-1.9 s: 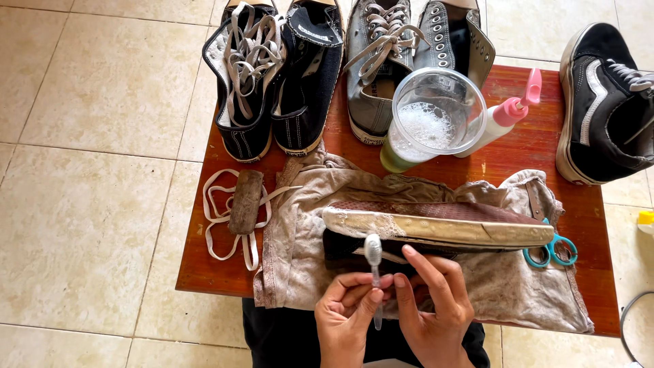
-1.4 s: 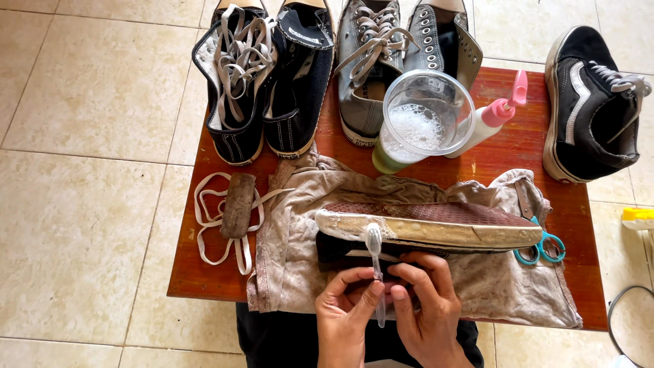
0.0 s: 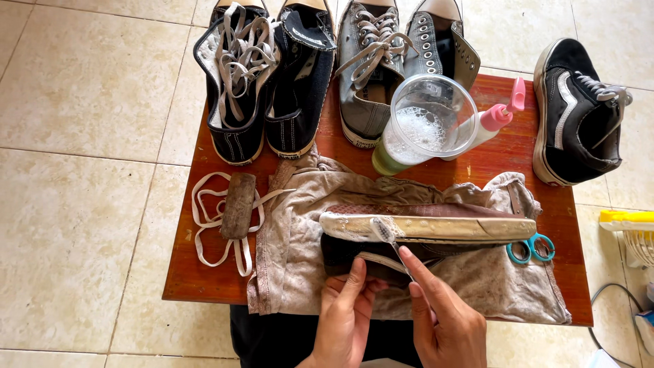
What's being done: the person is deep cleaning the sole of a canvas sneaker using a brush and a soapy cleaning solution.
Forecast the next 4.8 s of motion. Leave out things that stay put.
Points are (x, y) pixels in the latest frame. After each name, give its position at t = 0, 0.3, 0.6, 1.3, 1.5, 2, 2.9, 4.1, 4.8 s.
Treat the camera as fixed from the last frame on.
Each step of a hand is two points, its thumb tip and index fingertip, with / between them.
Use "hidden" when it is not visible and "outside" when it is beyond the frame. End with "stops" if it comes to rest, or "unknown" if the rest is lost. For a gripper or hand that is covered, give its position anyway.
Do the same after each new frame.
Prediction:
clear plastic toothbrush: (406, 266) (396, 262) (388, 268) (405, 251) (375, 267) (397, 256) (389, 289) (369, 290) (405, 276)
left hand: (361, 262)/(370, 276) (358, 265)/(360, 245) (360, 270)/(359, 248) (359, 272)/(360, 252) (361, 272)/(364, 259) (359, 272)/(361, 253) (359, 272)/(372, 302) (358, 274)/(359, 294) (359, 275)/(374, 270)
right hand: (415, 289)/(405, 254) (408, 294)/(393, 259) (403, 303)/(389, 265) (419, 295)/(408, 256) (392, 304)/(380, 271) (408, 298)/(402, 261) (386, 303)/(372, 319) (367, 311)/(358, 331) (401, 288)/(389, 306)

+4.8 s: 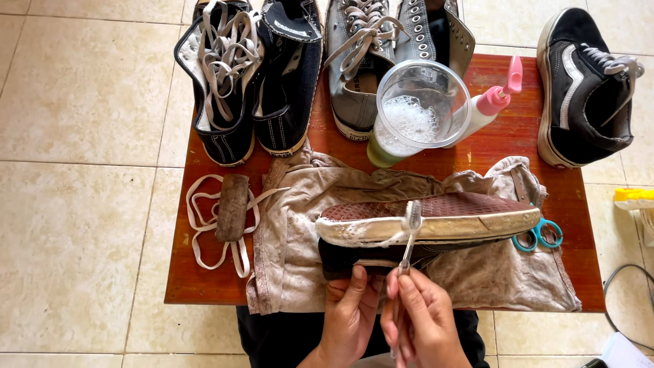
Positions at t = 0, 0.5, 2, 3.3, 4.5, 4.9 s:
clear plastic toothbrush: (405, 266) (384, 268) (405, 266) (368, 276) (416, 259) (368, 285)
left hand: (359, 267)/(374, 261) (358, 269)/(367, 286) (359, 267)/(368, 254) (357, 269)/(358, 290) (356, 266)/(365, 251) (354, 265)/(364, 282)
right hand: (401, 278)/(390, 297) (384, 291)/(374, 310) (402, 285)/(387, 303) (371, 297)/(357, 315) (412, 275)/(395, 289) (369, 306)/(359, 325)

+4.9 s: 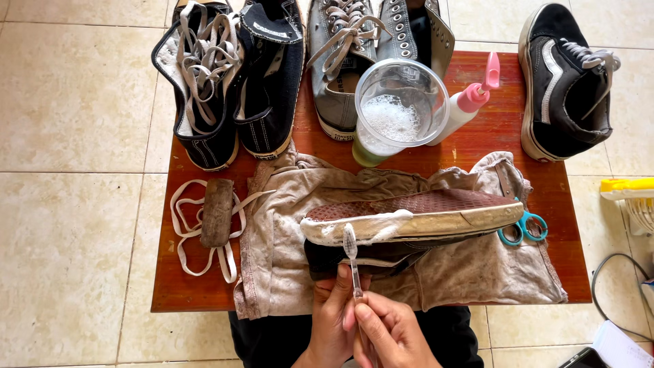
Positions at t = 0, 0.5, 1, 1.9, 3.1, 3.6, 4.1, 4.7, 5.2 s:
black canvas sneaker with white stripe and brown sole: (405, 229) (406, 230) (408, 232) (406, 230) (405, 227) (404, 228) (391, 234) stops
clear plastic toothbrush: (357, 286) (386, 271) (395, 267) (365, 279) (361, 277) (379, 274) (396, 278) (384, 272) (410, 275)
left hand: (344, 267)/(353, 284) (343, 268)/(355, 257) (346, 270)/(355, 255) (343, 270)/(355, 262) (343, 260)/(345, 292) (340, 261)/(345, 242) (332, 272)/(330, 238) (352, 267)/(335, 235) (351, 263)/(337, 230)
right hand: (358, 308)/(349, 327) (385, 292)/(370, 310) (392, 283)/(377, 299) (367, 300)/(353, 318) (362, 294)/(347, 313) (378, 292)/(363, 311) (403, 293)/(378, 285) (389, 292)/(372, 306) (410, 287)/(393, 301)

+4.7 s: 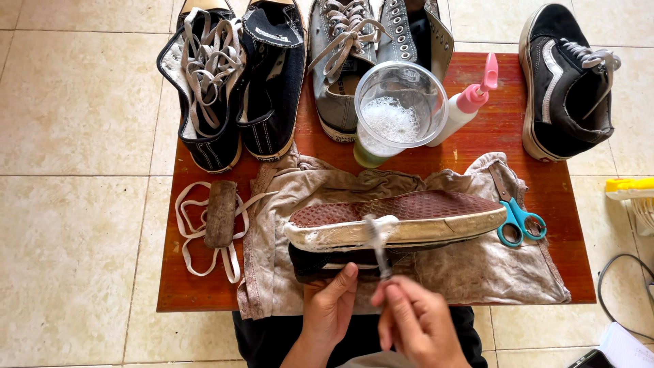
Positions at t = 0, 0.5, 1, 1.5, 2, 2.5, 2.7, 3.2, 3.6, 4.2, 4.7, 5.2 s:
clear plastic toothbrush: (385, 272) (411, 274) (371, 281) (378, 270) (370, 266) (379, 272) (368, 266) (358, 262) (344, 265) (365, 264) (339, 261) (333, 254)
left hand: (354, 267)/(337, 235) (353, 263)/(339, 231) (352, 263)/(340, 240) (348, 267)/(365, 296) (367, 313)/(337, 287) (367, 301)/(341, 266) (363, 300)/(336, 277) (355, 301)/(336, 271) (338, 307)/(337, 270) (358, 299)/(364, 269) (341, 294)/(335, 269) (332, 284)/(327, 260)
right hand: (390, 291)/(374, 305) (411, 286)/(394, 301) (369, 298)/(359, 316) (376, 283)/(359, 293) (369, 278)/(355, 279) (373, 290)/(384, 277) (423, 262)/(468, 236) (425, 228)/(451, 179) (423, 232)/(447, 209) (430, 236)/(450, 221) (426, 237)/(451, 227) (425, 242)/(450, 228)

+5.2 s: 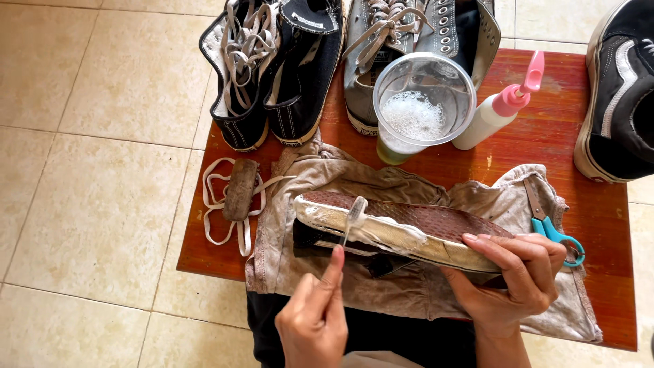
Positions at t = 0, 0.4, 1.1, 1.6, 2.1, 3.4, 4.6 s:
clear plastic toothbrush: (342, 246) (393, 283) (344, 248) (347, 252) (348, 248) (377, 267) (350, 255)
left hand: (338, 276)/(335, 251) (369, 307)/(387, 290) (346, 281)/(336, 255) (342, 283)/(339, 260) (343, 284)/(335, 256) (359, 302)/(370, 274) (342, 292)/(343, 264)

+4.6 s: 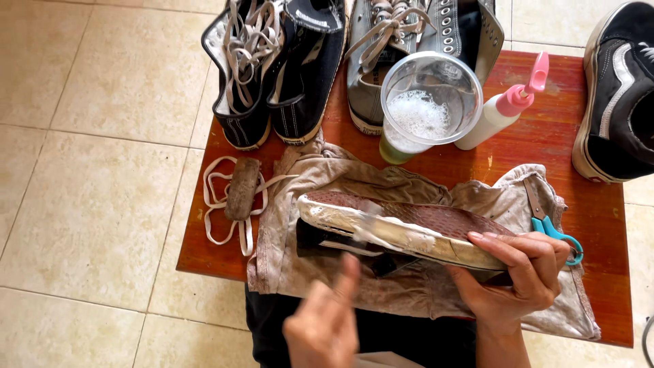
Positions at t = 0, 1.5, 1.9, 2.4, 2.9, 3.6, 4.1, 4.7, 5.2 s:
clear plastic toothbrush: (355, 251) (370, 256) (360, 250) (346, 245) (348, 247) (388, 274) (367, 259) (383, 273) (358, 253)
left hand: (346, 289)/(348, 261) (353, 293)/(362, 264) (348, 290)/(355, 263) (340, 278)/(338, 255) (338, 280)/(339, 254) (364, 306)/(381, 283) (355, 299)/(361, 267) (362, 309)/(377, 282) (349, 292)/(354, 264)

